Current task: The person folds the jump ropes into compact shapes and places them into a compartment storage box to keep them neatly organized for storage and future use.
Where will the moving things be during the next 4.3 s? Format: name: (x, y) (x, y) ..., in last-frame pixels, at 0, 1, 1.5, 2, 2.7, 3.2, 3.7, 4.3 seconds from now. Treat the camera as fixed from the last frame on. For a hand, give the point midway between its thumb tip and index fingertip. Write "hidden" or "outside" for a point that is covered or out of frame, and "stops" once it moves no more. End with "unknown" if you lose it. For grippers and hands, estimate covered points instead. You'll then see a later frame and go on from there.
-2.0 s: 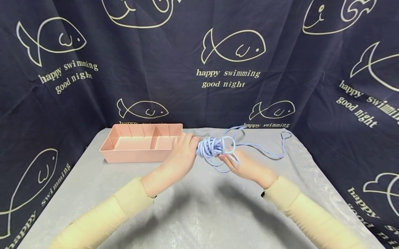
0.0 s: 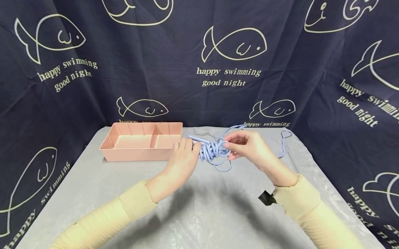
light blue jump rope: (211, 151) (208, 154) (210, 156) (209, 158) (198, 143) (172, 122) (144, 118) (134, 131)
left hand: (198, 150) (198, 152) (200, 155) (200, 162) (190, 148) (165, 128) (137, 128) (130, 137)
right hand: (228, 145) (231, 147) (235, 149) (237, 152) (237, 136) (224, 131) (212, 132) (211, 138)

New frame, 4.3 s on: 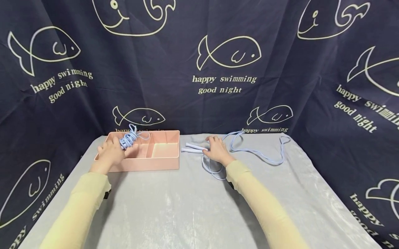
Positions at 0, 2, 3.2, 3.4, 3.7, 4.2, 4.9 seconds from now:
light blue jump rope: (128, 140) (122, 156) stops
light blue jump rope: (233, 149) (231, 148) (217, 154) (217, 156) (216, 161) (226, 149) (224, 151)
right hand: (208, 145) (208, 151) (213, 141) (214, 143) (212, 150) (209, 156) (206, 161)

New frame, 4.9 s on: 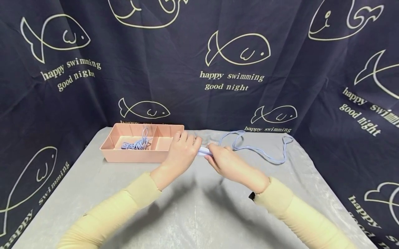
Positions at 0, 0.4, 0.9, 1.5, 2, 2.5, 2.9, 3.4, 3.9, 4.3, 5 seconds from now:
light blue jump rope: (234, 147) (234, 148) (231, 147) (221, 157) (224, 159) (228, 133) (228, 133) (223, 148) (222, 155) (225, 154) (227, 159)
left hand: (200, 140) (199, 139) (192, 124) (193, 125) (175, 122) (156, 115) (148, 114) (165, 124) (193, 132) (211, 130) (217, 143)
right hand: (212, 157) (207, 157) (212, 165) (227, 157) (246, 136) (255, 137) (260, 144) (258, 130) (238, 123) (229, 125) (227, 130)

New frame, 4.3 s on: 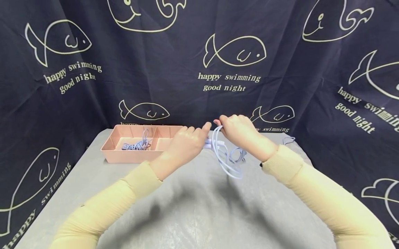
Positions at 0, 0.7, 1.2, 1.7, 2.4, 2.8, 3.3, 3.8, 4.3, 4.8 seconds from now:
light blue jump rope: (222, 152) (224, 157) (217, 147) (200, 133) (203, 136) (210, 145) (220, 157) (227, 175) (220, 158) (205, 142)
left hand: (209, 129) (214, 142) (205, 136) (187, 127) (192, 133) (200, 139) (210, 148) (221, 161) (211, 147) (192, 139)
right hand: (226, 123) (224, 129) (230, 144) (238, 155) (231, 153) (229, 139) (225, 125) (231, 119) (226, 151) (224, 175)

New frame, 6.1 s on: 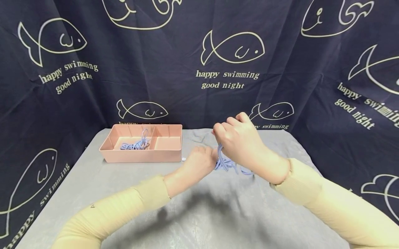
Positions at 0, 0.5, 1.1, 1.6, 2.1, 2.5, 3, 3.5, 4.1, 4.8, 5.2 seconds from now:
light blue jump rope: (223, 163) (233, 197) (235, 198) (225, 179) (213, 155) (199, 139) (190, 133) (194, 136) (206, 147) (220, 166) (224, 170)
left hand: (215, 155) (229, 181) (227, 180) (221, 167) (206, 151) (191, 137) (181, 130) (185, 134) (199, 141) (215, 154) (219, 158)
right hand: (226, 132) (230, 110) (237, 119) (231, 143) unknown

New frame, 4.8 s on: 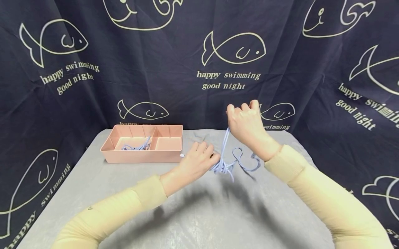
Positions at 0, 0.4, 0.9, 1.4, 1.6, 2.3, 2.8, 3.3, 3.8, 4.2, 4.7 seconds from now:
light blue jump rope: (221, 167) (224, 171) (223, 171) (205, 140) (198, 135) (201, 140) (209, 150) (225, 164) (230, 182) (230, 195) (227, 195)
left hand: (215, 155) (220, 158) (217, 157) (198, 139) (191, 136) (191, 138) (202, 144) (217, 158) (224, 168) (224, 179) (221, 179)
right hand: (238, 113) (234, 119) (235, 129) (228, 151) (227, 155) (227, 145) (223, 140) (224, 128) (224, 126) (228, 126) (235, 135)

